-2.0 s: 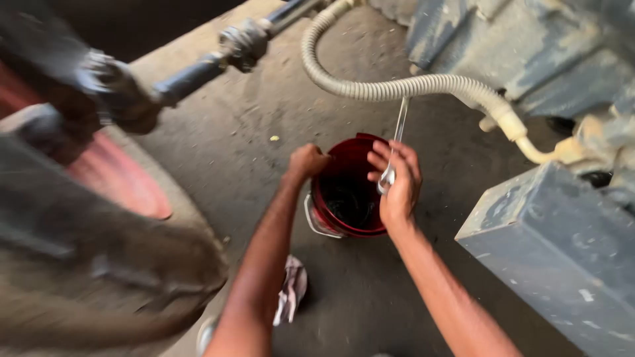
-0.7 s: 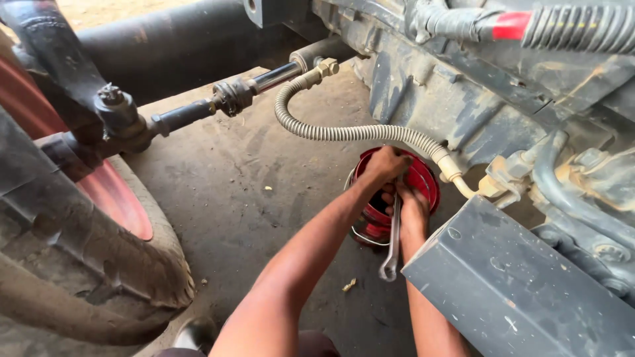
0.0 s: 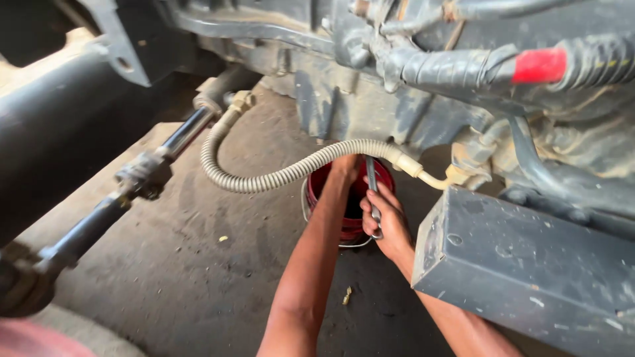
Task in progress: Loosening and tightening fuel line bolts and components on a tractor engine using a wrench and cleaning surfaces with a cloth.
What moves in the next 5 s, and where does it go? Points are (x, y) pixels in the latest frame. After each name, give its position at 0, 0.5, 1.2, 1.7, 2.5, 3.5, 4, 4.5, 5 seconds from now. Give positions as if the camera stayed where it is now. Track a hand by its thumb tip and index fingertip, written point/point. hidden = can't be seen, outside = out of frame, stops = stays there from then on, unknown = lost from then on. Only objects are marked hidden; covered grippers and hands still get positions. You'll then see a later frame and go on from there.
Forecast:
silver ring wrench: (373, 193) (377, 191) (378, 203) (383, 205) (385, 195) (357, 193) (362, 199) (363, 203) (378, 202)
left hand: (360, 143)/(359, 142) (363, 146)/(365, 147) (368, 149)/(373, 151) (363, 151)/(369, 151) (361, 146)/(370, 148) (354, 145)/(364, 148) (333, 143)/(361, 150) (321, 134)/(350, 141) (324, 132)/(347, 134)
right hand: (372, 194)/(364, 180) (378, 187)/(370, 177) (376, 209)/(370, 203) (386, 213)/(381, 201) (390, 213)/(382, 200) (358, 197)/(350, 185) (361, 205)/(352, 199) (366, 212)/(355, 205) (381, 210)/(371, 201)

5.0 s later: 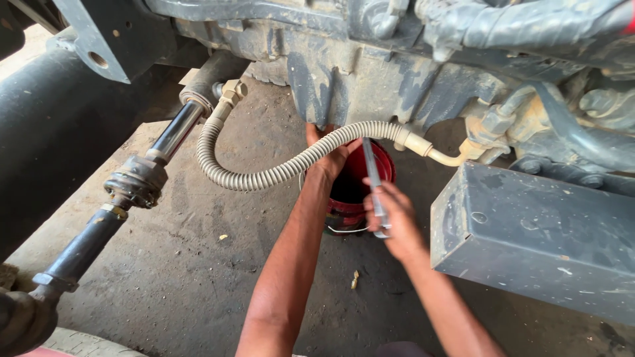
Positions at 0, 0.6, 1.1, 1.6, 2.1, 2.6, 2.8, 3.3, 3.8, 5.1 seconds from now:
silver ring wrench: (374, 182) (345, 185) (350, 179) (342, 188) (340, 186) (341, 184) (337, 182) (333, 172) (342, 169) hidden
left hand: (308, 115)/(333, 112) (313, 119)/(338, 119) (311, 114)/(344, 114) (303, 117)/(340, 120) (302, 118)/(339, 123) (307, 113)/(336, 105) (317, 116)/(351, 117) (310, 108)/(341, 108) (317, 110)/(350, 114) (318, 114)/(339, 116)
right hand: (379, 190)/(366, 182) (345, 191)/(338, 185) (336, 218)/(325, 223) (352, 233)/(340, 237) (383, 244)/(378, 249) (367, 229)/(358, 230) (323, 216)/(310, 215) (309, 206)/(303, 212) (315, 199)/(308, 201) (414, 185)/(415, 188)

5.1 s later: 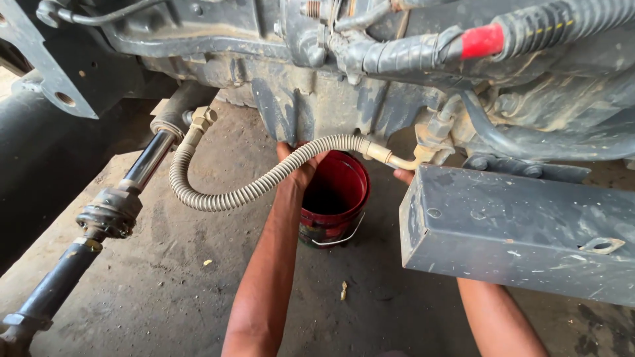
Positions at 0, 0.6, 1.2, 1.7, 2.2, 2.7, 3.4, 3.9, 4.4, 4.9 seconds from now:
silver ring wrench: hidden hidden hidden hidden hidden hidden (325, 182) (383, 155) (324, 188) (365, 161)
left hand: (290, 132)/(311, 133) (280, 124)/(297, 120) (262, 127)/(281, 118) (258, 109)/(280, 98) (259, 110)/(281, 98) (271, 111)/(293, 103) (285, 123)/(308, 119) (277, 122)/(300, 116) stops
right hand: (386, 191)/(389, 195) (407, 189)/(410, 193) (419, 190)/(424, 193) (423, 193)/(429, 198) (424, 198)/(431, 203) (380, 184)/(390, 192) (320, 197)/(314, 204) (374, 197)/(373, 202) (327, 193)/(318, 194) (389, 174)/(390, 178)

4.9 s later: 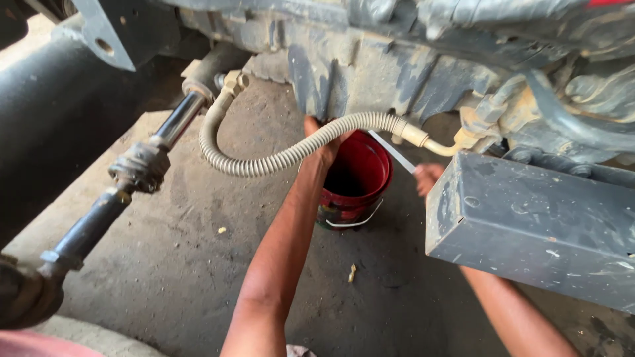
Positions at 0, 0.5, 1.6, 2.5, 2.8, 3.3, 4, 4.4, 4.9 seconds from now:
silver ring wrench: (396, 155) (341, 177) (350, 296) stops
left hand: (309, 106)/(332, 104) (325, 110)/(337, 109) (354, 116)/(365, 117) (350, 119)/(360, 123) (353, 120)/(366, 123) (351, 118)/(358, 120) (347, 117)/(358, 119) (346, 116)/(347, 119) (350, 116)/(354, 115)
right hand: (418, 171)/(417, 175) (332, 183)/(321, 190) (360, 162)/(355, 151) (381, 136)/(380, 133) (378, 135)/(378, 133) (379, 136)/(379, 133) (376, 139)/(377, 136) (382, 141)/(379, 139) (378, 143)/(375, 142)

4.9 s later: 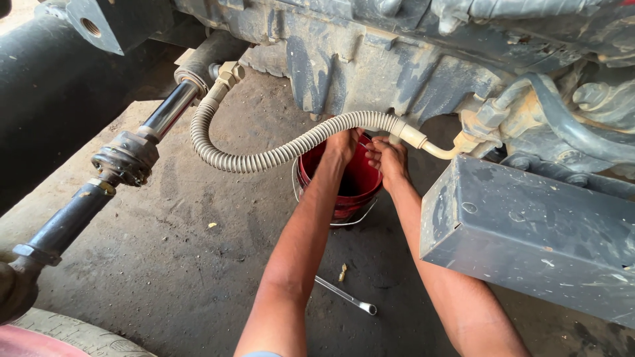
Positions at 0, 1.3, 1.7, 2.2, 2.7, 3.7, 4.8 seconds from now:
left hand: (350, 113)/(354, 112) (351, 114)/(353, 113) (350, 115)/(352, 114) (351, 113)/(352, 111) (353, 113)/(355, 112) (319, 130)/(318, 121) (343, 138)/(336, 132)
right hand: (377, 142)/(374, 140) (379, 139)/(376, 138) (379, 138)/(376, 137) (376, 136)/(374, 135) (373, 133)/(374, 133) (384, 148)/(382, 150) (345, 144)/(350, 139)

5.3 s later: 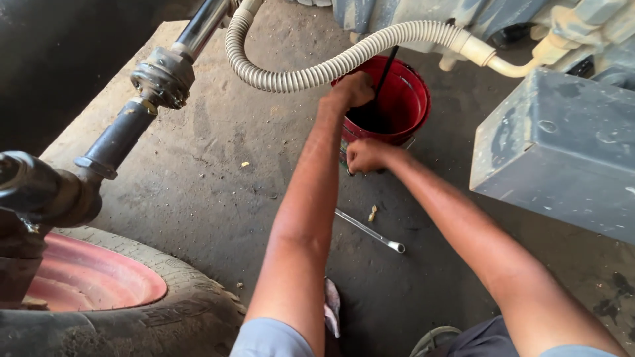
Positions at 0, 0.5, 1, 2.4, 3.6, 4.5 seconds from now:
pinkish-white cloth: (330, 307) (330, 307) (330, 307) (331, 299) (351, 248) hidden
small dark drain bolt: (350, 171) hidden hidden (337, 164) stops
left hand: (366, 90)/(372, 86) (373, 104)/(376, 97) (370, 98)/(374, 91) (377, 89)/(379, 81) (308, 107)/(324, 112) unknown
right hand: (352, 171)/(353, 166) (351, 192)/(349, 189) (338, 195)/(344, 189) (309, 249)/(308, 234) (326, 222)/(317, 226) unknown

